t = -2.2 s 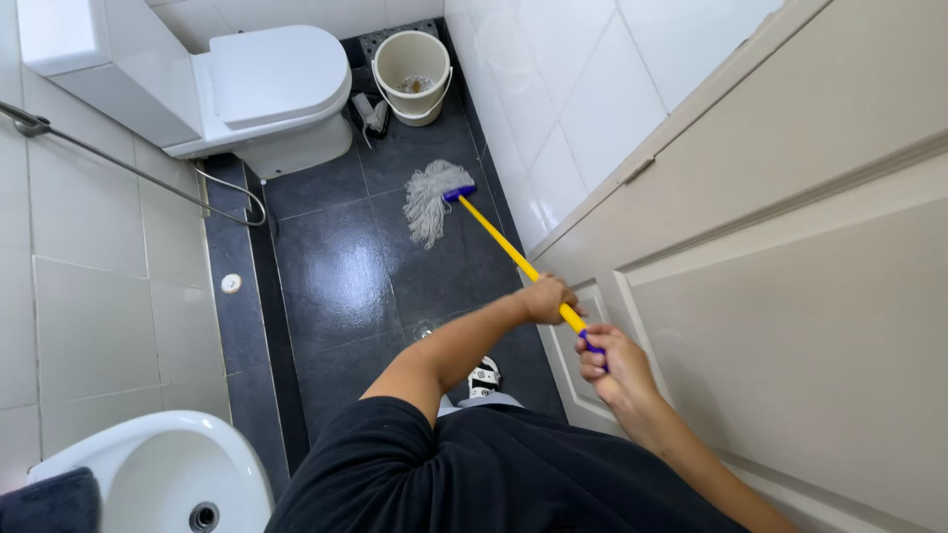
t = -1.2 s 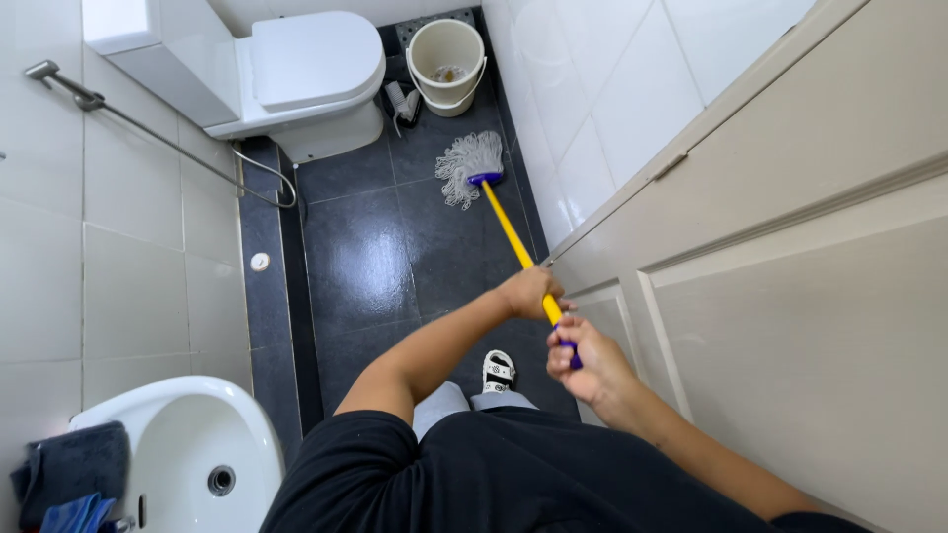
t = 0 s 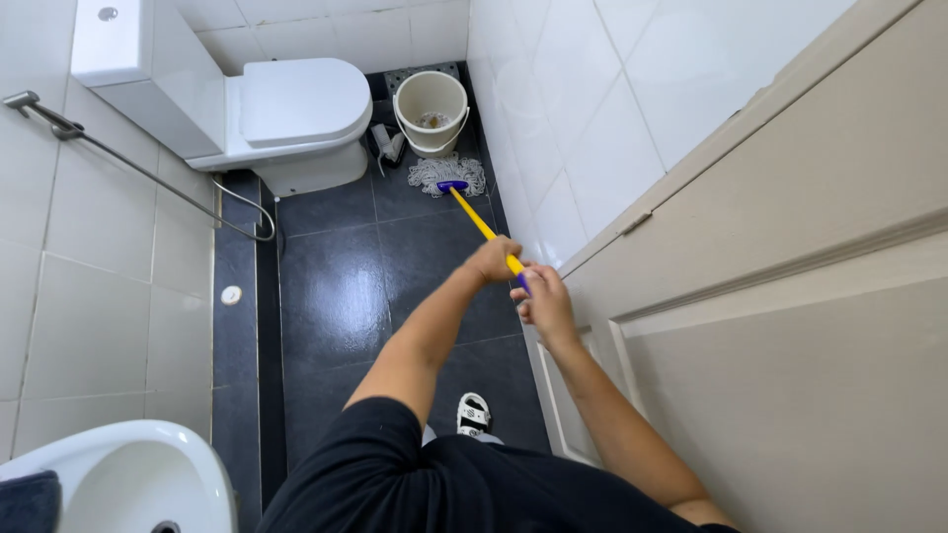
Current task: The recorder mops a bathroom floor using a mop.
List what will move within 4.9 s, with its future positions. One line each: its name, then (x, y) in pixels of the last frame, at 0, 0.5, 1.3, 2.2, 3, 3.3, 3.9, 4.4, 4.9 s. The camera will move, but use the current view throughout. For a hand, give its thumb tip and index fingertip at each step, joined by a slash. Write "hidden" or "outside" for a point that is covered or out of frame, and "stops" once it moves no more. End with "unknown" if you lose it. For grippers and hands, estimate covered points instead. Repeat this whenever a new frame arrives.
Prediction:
string mop with yellow handle: (474, 216) (421, 228) (351, 261) (325, 37) (297, 89) (306, 120) (289, 179) (306, 122) (295, 171)
left hand: (533, 269)/(517, 261) (483, 235)/(484, 237) (420, 217)/(411, 229) (375, 17)/(376, 22) (295, 74)/(308, 90) (302, 88)/(316, 101) (287, 164)/(287, 171) (296, 58)/(306, 71) (291, 132)/(293, 145)
right hand: (528, 272)/(521, 268) (468, 231)/(463, 243) (428, 133)/(428, 154) outside outside outside (253, 62)/(265, 66) outside (270, 74)/(282, 83)

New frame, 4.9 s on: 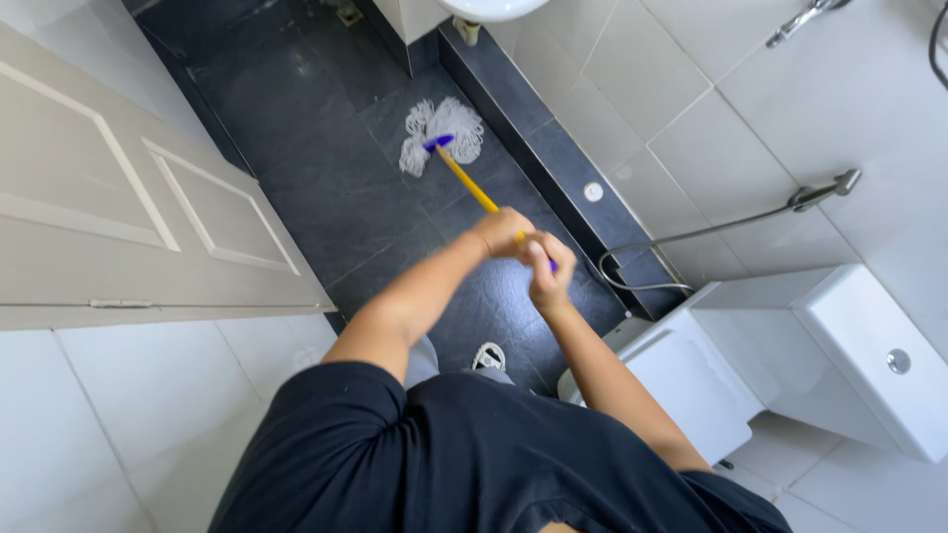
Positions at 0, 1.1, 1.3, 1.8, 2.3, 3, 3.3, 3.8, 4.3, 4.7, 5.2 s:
string mop with yellow handle: (468, 182) (448, 196) (446, 205) (433, 197) (448, 252) (403, 258) (364, 220) (347, 224) (352, 264) (310, 240) (282, 226)
left hand: (533, 258)/(525, 249) (520, 276)/(508, 268) (511, 280)/(508, 270) (489, 268)/(485, 260) (548, 313)/(540, 313) (510, 306)/(499, 307) (468, 263)/(456, 264) (454, 257)/(442, 256) (468, 310)/(460, 310) (428, 263)/(410, 264) (381, 244)/(368, 245)
right hand: (534, 244)/(524, 249) (518, 272)/(516, 286) (508, 280)/(507, 293) (483, 266)/(481, 277) (560, 337)/(550, 339) (501, 334)/(501, 342) (446, 265)/(448, 280) (432, 268)/(433, 279) (453, 333)/(455, 339) (393, 279)/(403, 289) (337, 254)/(346, 266)

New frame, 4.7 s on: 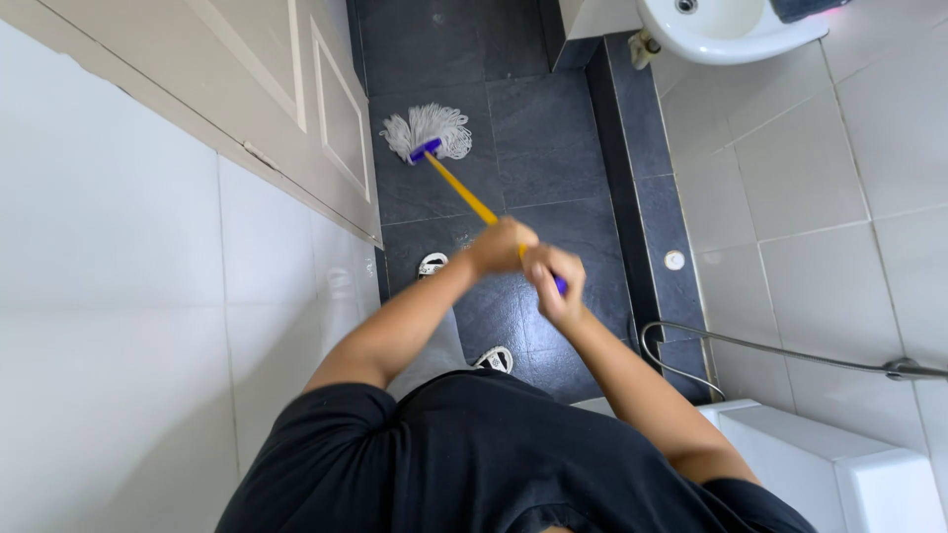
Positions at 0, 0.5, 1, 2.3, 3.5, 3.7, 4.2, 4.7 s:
string mop with yellow handle: (462, 191) (438, 165) (474, 217) (516, 165) (583, 123) (572, 103) (543, 95) (537, 105)
left hand: (542, 261)/(524, 253) (502, 222)/(489, 216) (549, 297)/(531, 298) (569, 246)/(563, 242) (640, 210)/(634, 207) (616, 190)/(609, 177) (584, 157)/(578, 146) (584, 192)/(588, 176)
right hand: (535, 265)/(536, 277) (488, 217)/(489, 231) (544, 319)/(543, 328) (569, 236)/(559, 249) (669, 214)/(659, 204) (618, 181)/(617, 188) (570, 152)/(572, 161) (564, 178)/(564, 186)

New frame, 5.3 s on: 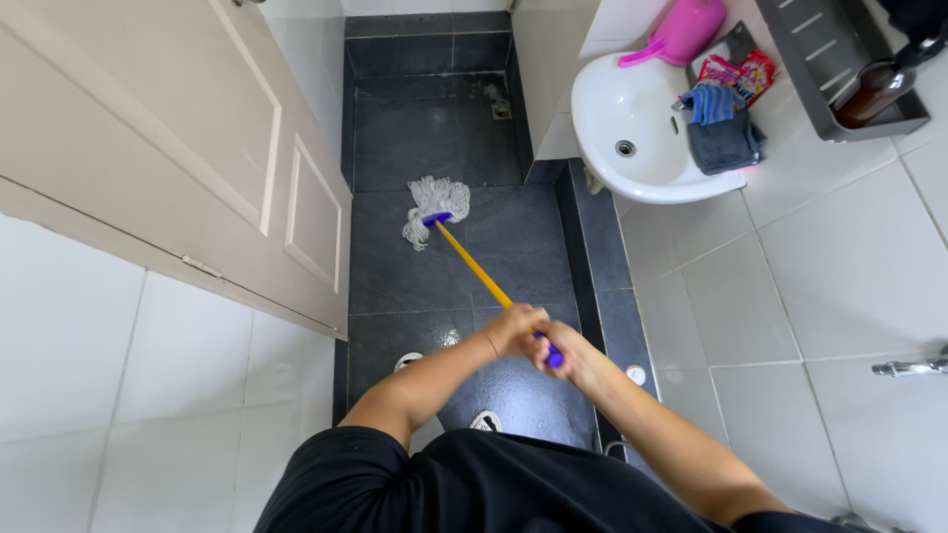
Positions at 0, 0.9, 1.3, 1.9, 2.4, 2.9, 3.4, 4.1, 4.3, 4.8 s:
string mop with yellow handle: (472, 264) (452, 268) (458, 274) (458, 286) (452, 302) (431, 281) (416, 263) (415, 272) (447, 306) (436, 273)
left hand: (544, 329)/(537, 326) (515, 360)/(512, 347) (524, 362)/(519, 354) (541, 363)/(535, 355) (542, 387)/(542, 376) (499, 364)/(492, 350) (493, 346)/(482, 334) (487, 344)/(477, 336) (528, 384)/(520, 375) (520, 360)/(508, 348)
right hand: (531, 321)/(533, 336) (506, 345)/(506, 360) (513, 357)/(512, 367) (532, 353)/(536, 367) (540, 370)/(541, 382) (485, 351)/(484, 362) (477, 334)/(475, 344) (471, 334)/(470, 342) (514, 376)/(514, 386) (504, 348)/(505, 356)

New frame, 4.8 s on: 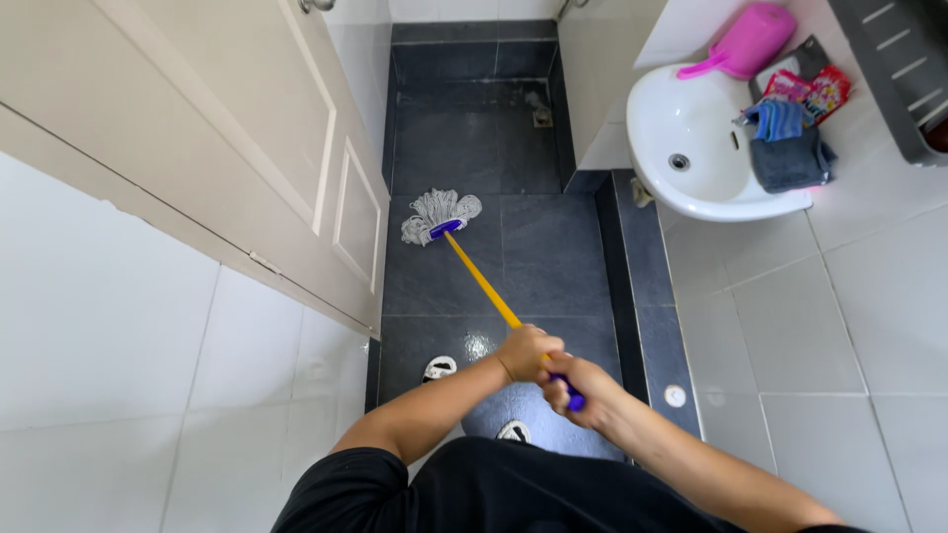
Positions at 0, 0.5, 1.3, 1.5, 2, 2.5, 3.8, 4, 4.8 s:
string mop with yellow handle: (481, 280) (472, 278) (512, 283) (536, 322) (538, 293) (539, 289) (554, 297) (576, 328) (581, 318)
left hand: (562, 372)/(550, 359) (542, 358)/(527, 349) (574, 387)/(567, 369) (606, 441)/(599, 417) (602, 410)/(595, 388) (587, 384)/(575, 374) (588, 390)/(581, 383) (637, 457)/(638, 441) (633, 446)/(631, 427)
right hand: (547, 359)/(547, 367) (522, 345)/(523, 353) (572, 376)/(572, 383) (608, 424)/(605, 426) (600, 392)/(597, 402) (577, 380)/(578, 381) (583, 380)/(579, 386) (635, 437)/(630, 452) (629, 421)/(625, 433)

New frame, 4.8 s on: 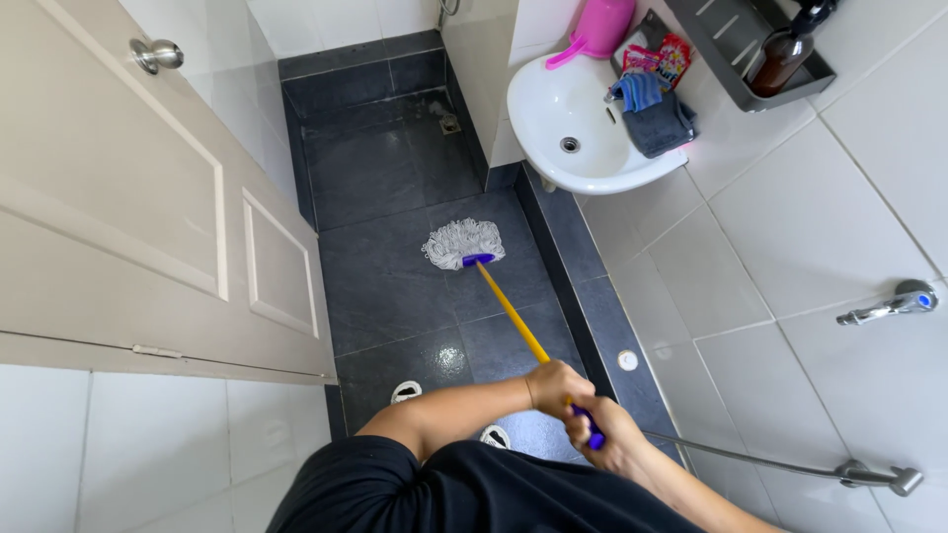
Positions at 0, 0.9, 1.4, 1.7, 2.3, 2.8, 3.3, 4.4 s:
string mop with yellow handle: (510, 309) (497, 274) (427, 320) (391, 309) (492, 327) (525, 271) (489, 185) (541, 399)
left hand: (585, 420)/(579, 402) (553, 361)/(553, 349) (511, 394)/(507, 379) (468, 369)/(463, 360) (587, 404)/(573, 404) (588, 356)/(568, 355) (534, 248)/(523, 245) (552, 487)/(549, 471)
right hand: (576, 397)/(573, 410) (546, 343)/(544, 354) (497, 384)/(501, 395) (455, 359)/(458, 369) (597, 417)/(583, 406) (583, 360)/(578, 360) (525, 225)/(521, 227) (569, 510)/(529, 523)

